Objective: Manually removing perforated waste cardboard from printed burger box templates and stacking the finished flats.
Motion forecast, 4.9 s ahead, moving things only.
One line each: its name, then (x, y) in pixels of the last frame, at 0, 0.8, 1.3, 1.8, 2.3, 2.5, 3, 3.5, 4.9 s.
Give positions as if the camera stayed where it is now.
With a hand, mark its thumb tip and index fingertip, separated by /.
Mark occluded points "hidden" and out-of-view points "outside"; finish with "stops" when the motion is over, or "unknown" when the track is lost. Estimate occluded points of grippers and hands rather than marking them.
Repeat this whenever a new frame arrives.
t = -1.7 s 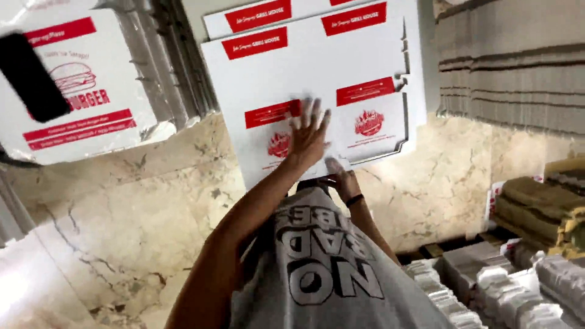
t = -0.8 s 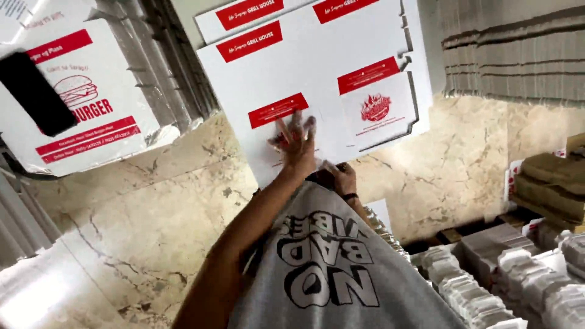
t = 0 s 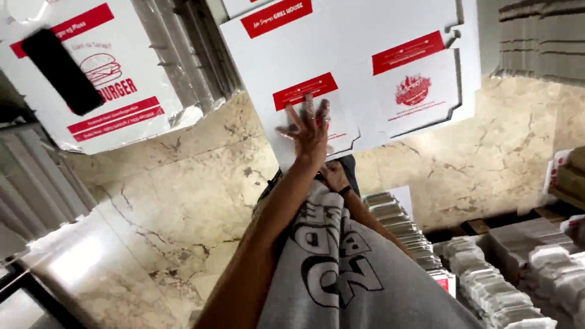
white and red perforated two-box cardboard sheets: (347, 66) (352, 67) (355, 74) (349, 69) (350, 67) (348, 69) (362, 65) (353, 66) (352, 70)
left hand: (327, 144)/(326, 105) (308, 143)/(322, 104) (272, 145)/(275, 146) (276, 139)/(289, 147) (265, 114)/(283, 125) (267, 115)/(282, 129) (261, 109)/(284, 122) (257, 109)/(281, 116) (268, 120)/(250, 108)
right hand: (320, 167)/(323, 178) (283, 166)/(285, 188) (297, 184)/(291, 184) (287, 124)/(306, 125) (290, 115)/(306, 123) (287, 115)/(301, 110) (276, 103)/(301, 117) (267, 107)/(294, 111) (354, 120)/(376, 124)

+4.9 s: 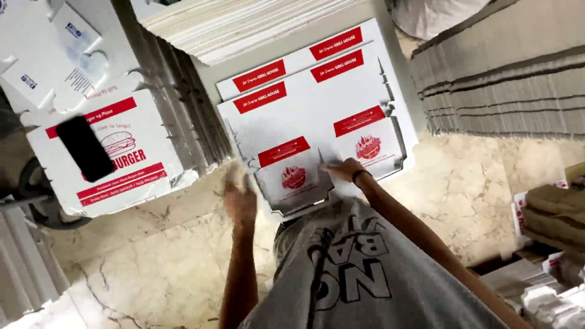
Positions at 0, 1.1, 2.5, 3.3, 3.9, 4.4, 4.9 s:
white and red perforated two-box cardboard sheets: (316, 133) (320, 115) (317, 128) (321, 117) (324, 121) (321, 125) (317, 128)
left hand: (251, 172)/(236, 164) (303, 136)/(278, 110) (317, 141)/(337, 148) (311, 130)/(328, 139) (338, 101)/(352, 120) (341, 211)/(331, 198) (312, 146)/(309, 128)
right hand: (322, 169)/(341, 173) (335, 144)/(333, 162) (331, 132)/(347, 141) (334, 135)/(346, 145) (327, 136)/(322, 127) (369, 180)/(372, 186) (385, 184)/(389, 184)

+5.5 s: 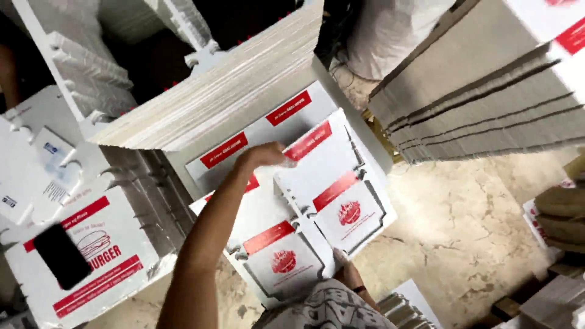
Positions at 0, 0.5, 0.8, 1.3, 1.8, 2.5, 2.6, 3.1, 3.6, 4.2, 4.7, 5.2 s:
white and red perforated two-box cardboard sheets: (297, 210) (354, 173) (297, 191) (291, 194) (285, 187) (284, 184) (282, 182) (283, 184) (283, 179) (285, 176) (286, 183) (283, 187)
left hand: (299, 164)/(285, 151) (208, 256)/(224, 231) (275, 262)/(280, 244) (305, 256)/(305, 251) (314, 245)/(323, 250) (366, 182)/(337, 158) (363, 183)/(337, 156) (361, 198)/(346, 165) (361, 190)/(347, 160) (353, 190)/(347, 155) (352, 190)/(349, 162) (325, 215)/(344, 211)
right hand: (334, 251)/(327, 246) (436, 224)/(428, 215) (332, 138)/(331, 133) (263, 156)/(250, 134) (382, 195)/(381, 187) (373, 191)/(376, 189) (373, 191)/(375, 191) (378, 198)/(381, 193) (379, 192)/(380, 193) (373, 191)/(387, 200) (382, 200)/(391, 209) (332, 225)/(333, 236)

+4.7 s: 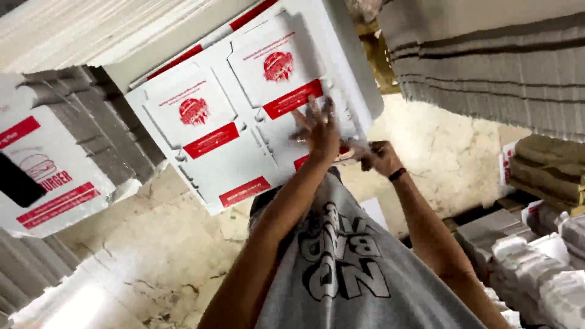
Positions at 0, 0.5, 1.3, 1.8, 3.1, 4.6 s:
white and red perforated two-box cardboard sheets: (251, 119) (254, 113) (254, 107) (257, 110) (246, 117) (257, 108)
left hand: (327, 136)/(329, 101) (293, 159)/(314, 156) (285, 155)/(313, 140) (289, 146)/(313, 139) (331, 166)/(332, 140) (160, 119)/(96, 75)
right hand: (356, 152)/(362, 163) (300, 168)/(298, 178) (281, 175)/(281, 185) (277, 171)/(282, 184) (360, 139)/(355, 140) (334, 199)/(339, 190)

